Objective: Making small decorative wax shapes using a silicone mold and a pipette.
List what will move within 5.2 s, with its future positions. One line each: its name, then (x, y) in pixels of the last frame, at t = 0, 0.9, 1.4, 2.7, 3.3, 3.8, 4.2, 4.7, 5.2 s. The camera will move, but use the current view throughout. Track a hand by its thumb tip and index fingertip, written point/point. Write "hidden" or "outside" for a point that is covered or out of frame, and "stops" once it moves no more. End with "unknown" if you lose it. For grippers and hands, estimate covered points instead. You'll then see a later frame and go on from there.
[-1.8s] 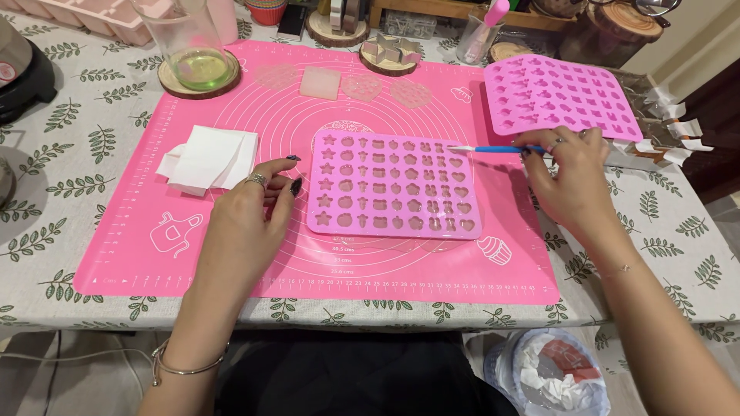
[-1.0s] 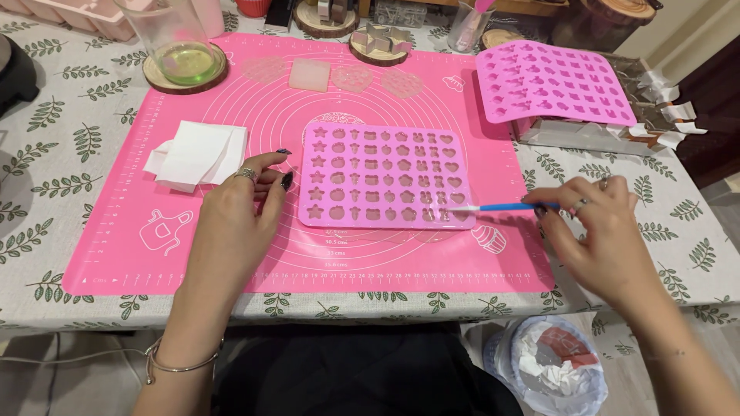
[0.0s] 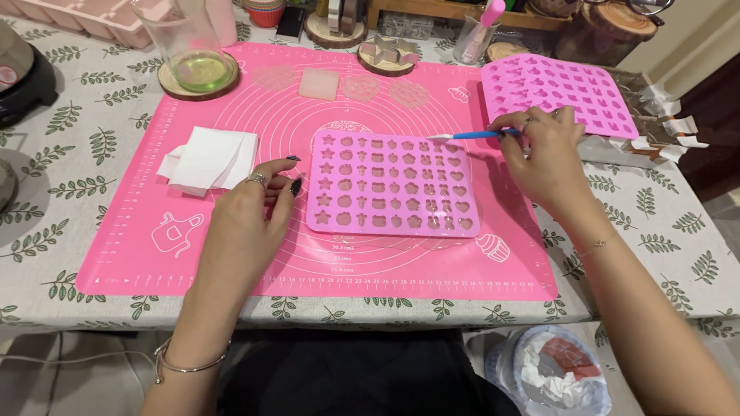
blue-handled silicone spatula: (476, 135) (495, 206) (498, 234) (478, 173) (483, 234) (479, 152) (455, 137) (458, 190) (458, 233)
right hand: (507, 141)/(495, 135) (535, 217)/(522, 205) (546, 249)/(528, 232) (515, 180)/(503, 170) (528, 246)/(513, 229) (516, 159)/(506, 149) (486, 141)/(475, 135) (496, 199)/(486, 187) (503, 245)/(487, 229)

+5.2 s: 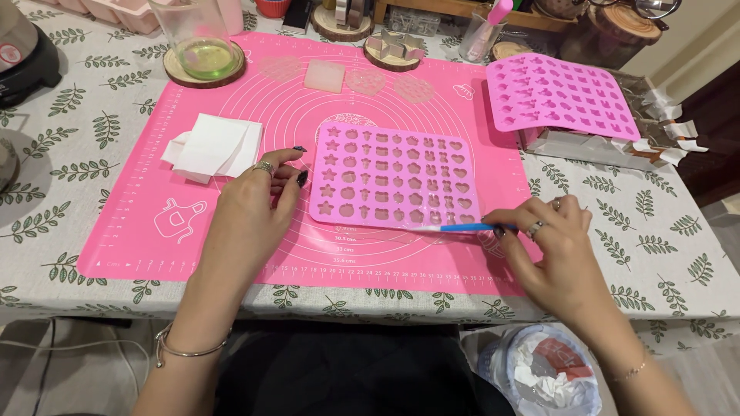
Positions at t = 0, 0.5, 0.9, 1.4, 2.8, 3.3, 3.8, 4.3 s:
blue-handled silicone spatula: (462, 228) (518, 155) (510, 186) (516, 230) (488, 249) (452, 248) (424, 241) (390, 234)
right hand: (506, 240)/(492, 224) (551, 168)/(543, 161) (548, 199)/(538, 186) (559, 249)/(548, 232) (520, 273)/(519, 256) (485, 272)/(483, 256) (458, 265)/(454, 243) (429, 257)/(422, 235)

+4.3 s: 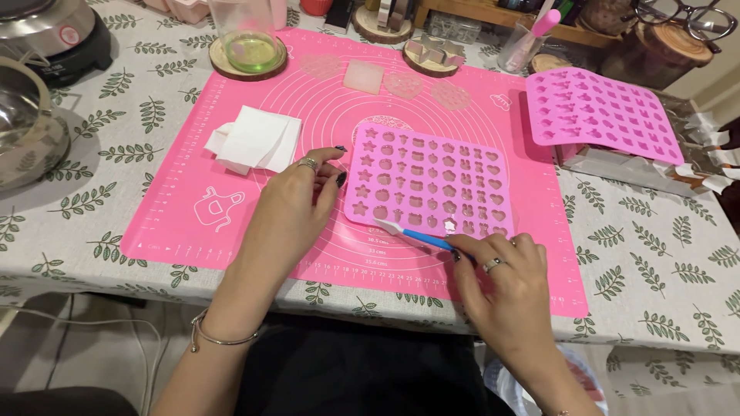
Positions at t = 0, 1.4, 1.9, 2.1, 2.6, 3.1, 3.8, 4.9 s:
blue-handled silicone spatula: (423, 237) (480, 250) (474, 209) (431, 180) (401, 211) (414, 171) (494, 148) (513, 134)
white paper tissue: (256, 140) (266, 142) (301, 133) (375, 159) (393, 156) (254, 114) (241, 133) (223, 125)
left hand: (334, 179)/(336, 153) (265, 166)/(224, 127) (276, 129)/(273, 117) (344, 153)/(363, 143) (354, 150)/(374, 137) (221, 129)/(237, 122) (229, 133)/(234, 123) (346, 116)/(344, 134)
right hand: (461, 263)/(457, 240) (520, 270)/(514, 251) (514, 241)/(502, 220) (469, 209)/(460, 188) (412, 229)/(411, 208) (423, 215)/(403, 193) (464, 183)/(454, 163) (510, 161)/(519, 182)

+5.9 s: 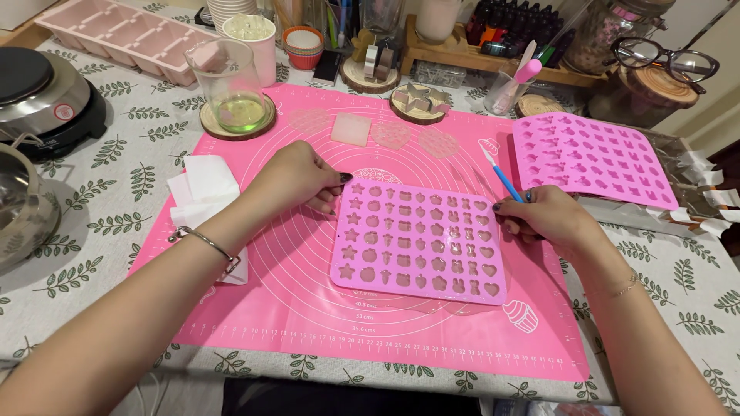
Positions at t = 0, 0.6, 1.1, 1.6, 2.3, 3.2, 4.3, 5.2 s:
blue-handled silicone spatula: (505, 181) (503, 180) (501, 176) (495, 171) (487, 162) (487, 159) (495, 158) (516, 176)
pink silicone mold with stars and hearts: (419, 239) (418, 238) (415, 236) (414, 230) (409, 218) (409, 212) (409, 211) (407, 203)
left hand: (345, 173)/(335, 192) (350, 177)/(332, 199) (342, 175)/(333, 192) (339, 172)/(331, 186) (336, 163)/(332, 178) (337, 160)/(330, 175) (335, 154)/(330, 170) (295, 151)/(320, 182)
right hand: (501, 209)/(511, 226) (498, 206)/(508, 222) (495, 202)/(514, 219) (491, 197)/(502, 212) (485, 189)/(492, 203) (483, 186)/(488, 198) (488, 186)/(488, 199) (514, 198)/(515, 201)

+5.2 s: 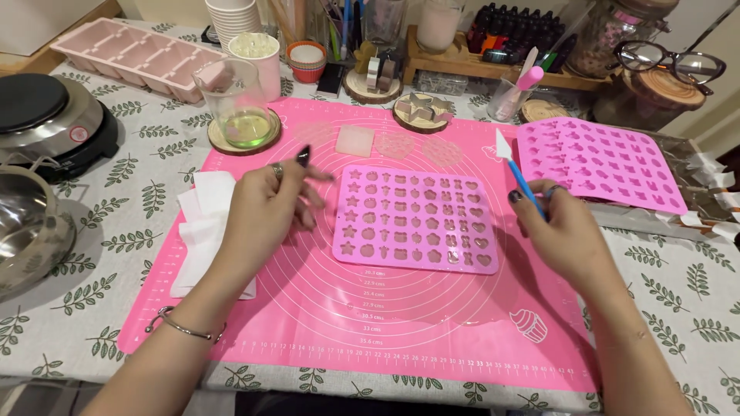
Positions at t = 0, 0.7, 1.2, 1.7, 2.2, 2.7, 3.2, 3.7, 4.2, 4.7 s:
blue-handled silicone spatula: (519, 179) (522, 174) (523, 164) (223, 193) (208, 185) (250, 204) (264, 228) (267, 229) (281, 215) (276, 224)
white paper tissue: (208, 229) (208, 229) (213, 230) (217, 234) (215, 267) (241, 256) (230, 233) (245, 248) (220, 216) (239, 224)
left hand: (300, 162)/(324, 191) (307, 172)/(321, 201) (227, 236)/(182, 196) (221, 242)/(216, 227) (244, 264)/(240, 249) (271, 264)/(255, 225) (248, 254)/(224, 215) (213, 240)/(257, 223) (235, 213)/(234, 200) (251, 209)/(271, 200)
right hand: (518, 201)/(519, 204) (538, 194)/(531, 184) (516, 194)/(509, 180) (264, 224)/(263, 224) (258, 240)/(257, 204) (299, 246)/(312, 259) (330, 235)/(310, 221) (340, 240)/(316, 224) (339, 230)/(327, 229) (327, 236)/(314, 230)

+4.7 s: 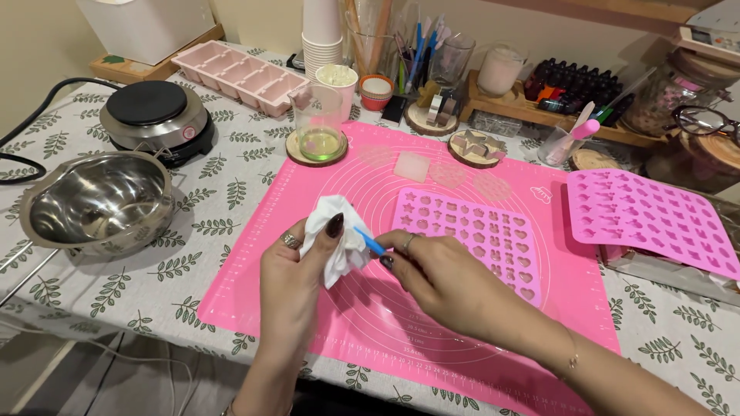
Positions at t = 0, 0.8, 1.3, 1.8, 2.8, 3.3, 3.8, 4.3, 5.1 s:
blue-handled silicone spatula: (373, 245) (426, 197) (465, 51) (429, 33) (408, 41) stops
white paper tissue: (336, 239) (286, 202) (311, 165) (299, 164) (256, 152) stops
translucent honeycomb-patterned piece: (376, 156) (376, 156) (376, 156) (376, 156) (376, 156) (371, 153) (362, 169) (325, 229) (319, 238)
left hand: (330, 225)/(344, 219) (300, 190)/(304, 182) (319, 149)/(327, 153) (314, 157)/(311, 154) (235, 131)/(265, 151) (248, 131)/(269, 139) (247, 130)/(275, 146) (248, 129)/(274, 148) (235, 130)/(266, 151)
right hand: (392, 259)/(378, 252) (430, 211)/(422, 203) (488, 53)/(478, 51) (451, 55)/(450, 53) (358, 98)/(374, 102) (387, 166)/(382, 138) (379, 164)/(367, 155) (349, 224)/(338, 206) (326, 129)/(353, 89)

